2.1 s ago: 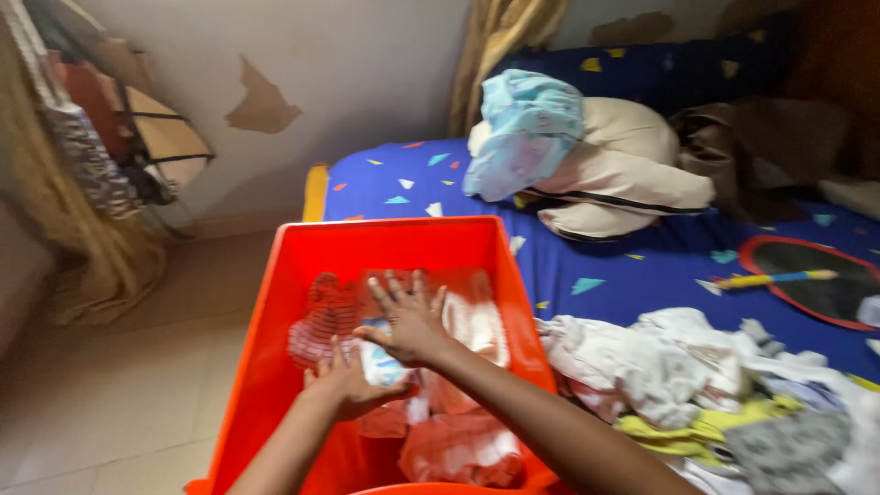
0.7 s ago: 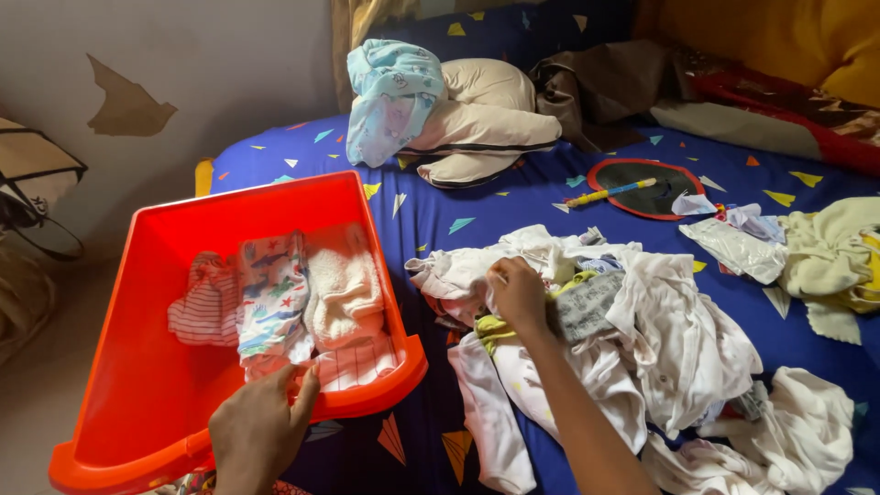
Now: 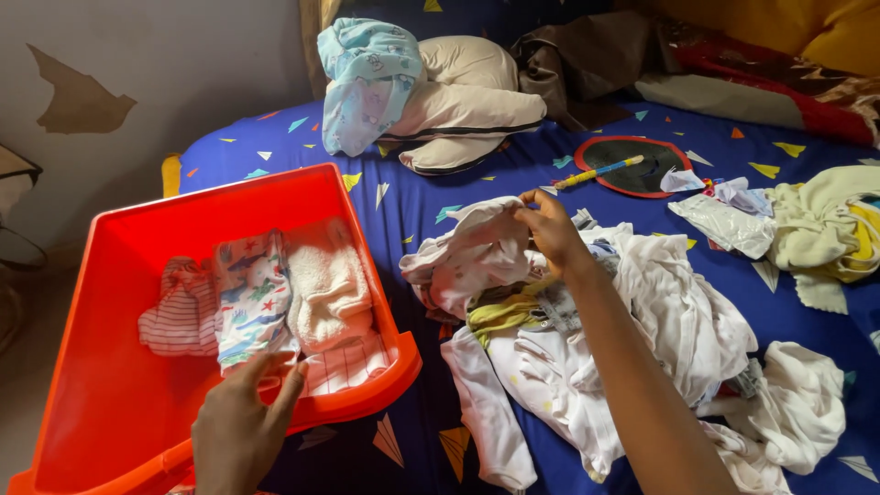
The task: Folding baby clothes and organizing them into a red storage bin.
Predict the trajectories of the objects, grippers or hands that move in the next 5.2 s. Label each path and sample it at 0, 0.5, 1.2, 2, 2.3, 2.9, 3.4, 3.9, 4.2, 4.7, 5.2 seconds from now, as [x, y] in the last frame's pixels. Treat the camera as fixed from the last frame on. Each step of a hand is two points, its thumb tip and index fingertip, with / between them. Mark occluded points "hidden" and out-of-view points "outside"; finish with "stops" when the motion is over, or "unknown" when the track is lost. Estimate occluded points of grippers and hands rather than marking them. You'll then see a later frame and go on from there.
white baby onesie with yellow collar: [539, 382] [539, 382] [539, 380] [539, 387] [546, 382] [590, 331] [545, 325] [523, 373] [528, 374] [587, 260] [639, 251]
crumpled white baby garment: [470, 254] [466, 255] [461, 291] stops
yellow-green baby garment: [506, 312] [506, 312] [495, 314] [545, 280] stops
left hand: [310, 366]/[289, 358] [494, 395]/[492, 386] [517, 366]/[505, 379] [524, 383]/[534, 365] [508, 329]/[519, 318] [568, 340]/[505, 279] [529, 291]/[505, 256] [504, 335]/[512, 313] [492, 315]/[512, 300] [448, 127]/[450, 132] outside
right hand: [515, 212]/[513, 208] [495, 252]/[490, 233] [523, 356]/[507, 311] [602, 312]/[566, 290] [575, 378]/[567, 320] [600, 286]/[597, 281] [575, 298]/[554, 263] [554, 283]/[552, 284] [545, 299]/[535, 285] [796, 52]/[781, 23] unknown

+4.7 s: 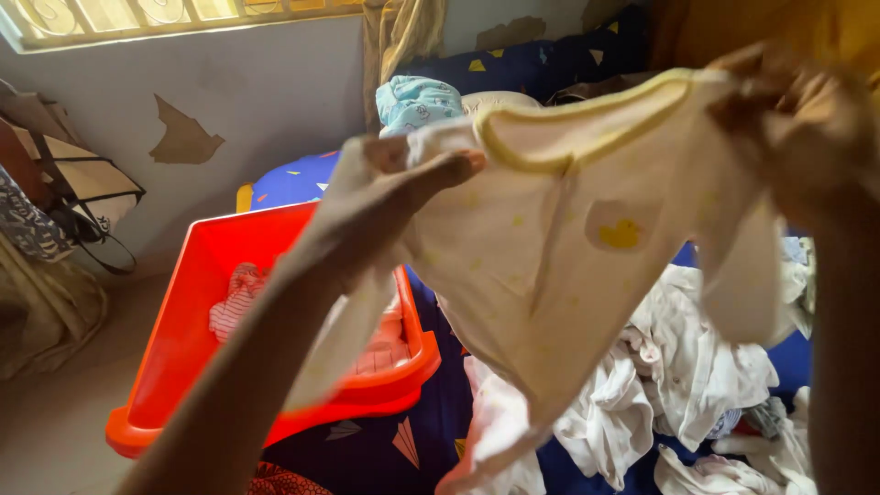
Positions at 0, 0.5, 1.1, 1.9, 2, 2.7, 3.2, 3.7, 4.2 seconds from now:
white baby onesie with yellow collar: [557, 247] [557, 221] [577, 211] [529, 350] [533, 355] [507, 354] [514, 348] [518, 347] [519, 334]
left hand: [459, 153]/[463, 159] [432, 19]/[400, 14] [443, 54]/[425, 67] [508, 247]/[502, 262] [517, 261]/[513, 273] [494, 297]/[494, 311] [481, 308]/[483, 293] [468, 305]/[464, 293] [431, 288]/[435, 279]

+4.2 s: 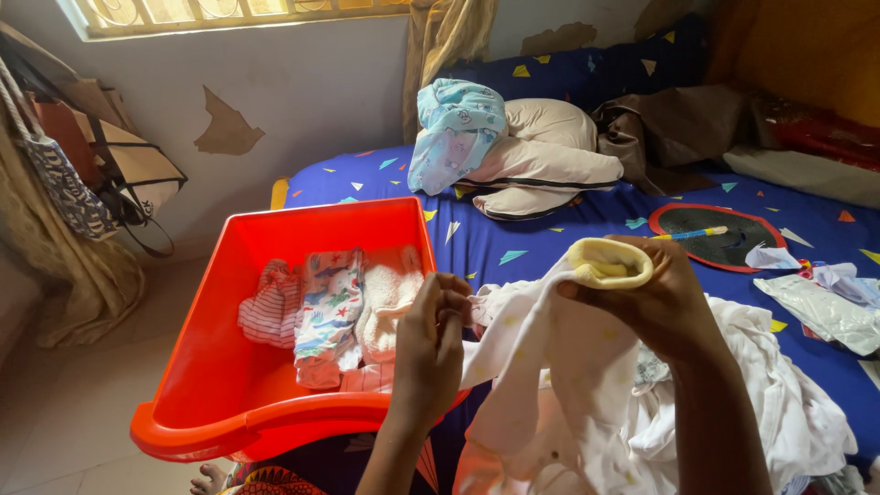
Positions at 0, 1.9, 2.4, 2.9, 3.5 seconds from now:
white baby onesie with yellow collar: [557, 371] [606, 319] [604, 324] [606, 320] [596, 240]
left hand: [466, 310]/[470, 301] [538, 479]/[525, 429] [561, 318]/[523, 292] [596, 334]/[576, 302] [570, 324]/[556, 266]
right hand: [566, 292]/[573, 274] [638, 211]/[631, 200] [665, 236]/[659, 226] [672, 265]/[654, 205] [597, 221]/[602, 173]

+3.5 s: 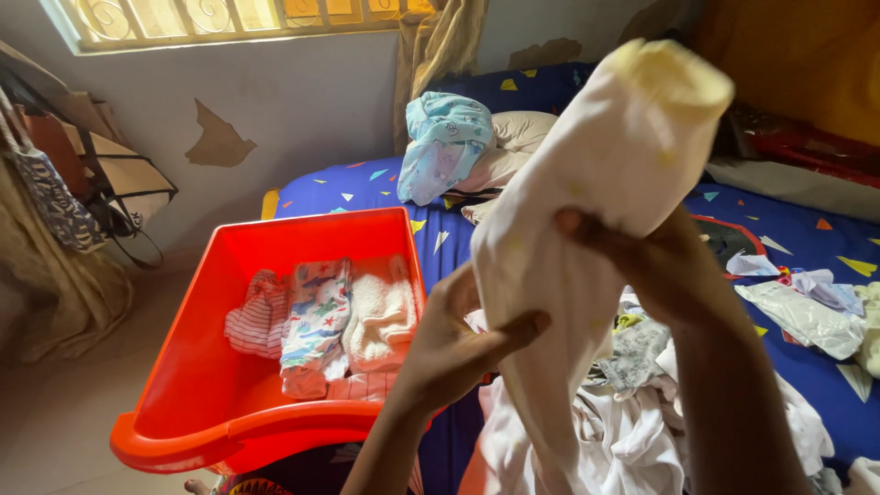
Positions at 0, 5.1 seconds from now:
white baby onesie with yellow collar: [571, 247] [573, 417]
left hand: [546, 326]/[534, 272] [564, 470]/[562, 391]

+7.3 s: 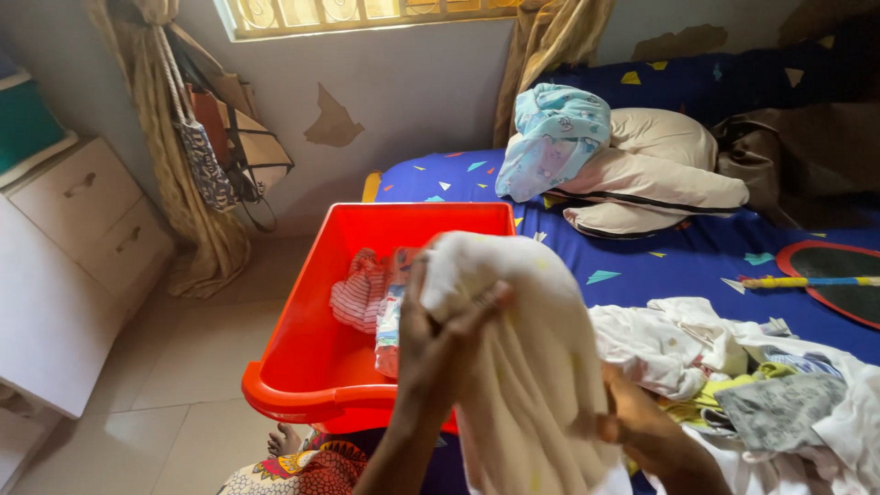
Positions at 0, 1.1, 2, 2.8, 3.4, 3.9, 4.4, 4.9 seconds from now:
white baby onesie with yellow collar: [523, 357] [387, 249] [365, 285] [322, 242] [363, 276] [362, 259] [359, 263] [346, 275]
left hand: [510, 294]/[481, 257] [364, 285]/[368, 270] [335, 297]/[357, 299] [309, 272]/[282, 252] [340, 278]/[322, 270] [333, 246]/[346, 260] [344, 262]/[342, 272] [376, 266]/[357, 246]
right hand: [602, 420]/[562, 355] [417, 190]/[404, 185] [366, 220]/[371, 230] [282, 173]/[278, 182] [355, 205]/[348, 216] [351, 195]/[353, 210] [356, 236]/[356, 223] [361, 269]/[370, 250]

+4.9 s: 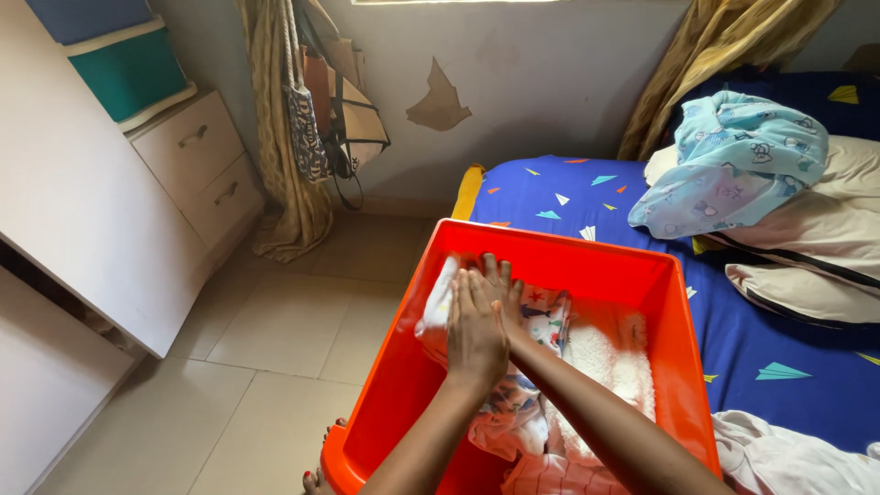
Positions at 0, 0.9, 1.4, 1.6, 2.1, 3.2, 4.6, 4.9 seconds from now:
white baby onesie with yellow collar: [447, 300] [464, 311] [465, 309] [473, 305] [460, 306] [453, 311] [467, 313] [461, 317]
left hand: [490, 303]/[469, 272] [506, 347]/[456, 291] [500, 354]/[462, 294] [503, 346]/[466, 279] [501, 359]/[489, 289] [499, 326]/[496, 306] [522, 358]/[484, 292] [520, 394]/[480, 295]
right hand: [461, 293]/[473, 269] [457, 287]/[460, 280] [467, 290]/[472, 277] [511, 312]/[521, 294] [525, 325]/[526, 292] [509, 344]/[513, 308] [511, 342]/[516, 303] [549, 329]/[591, 311]

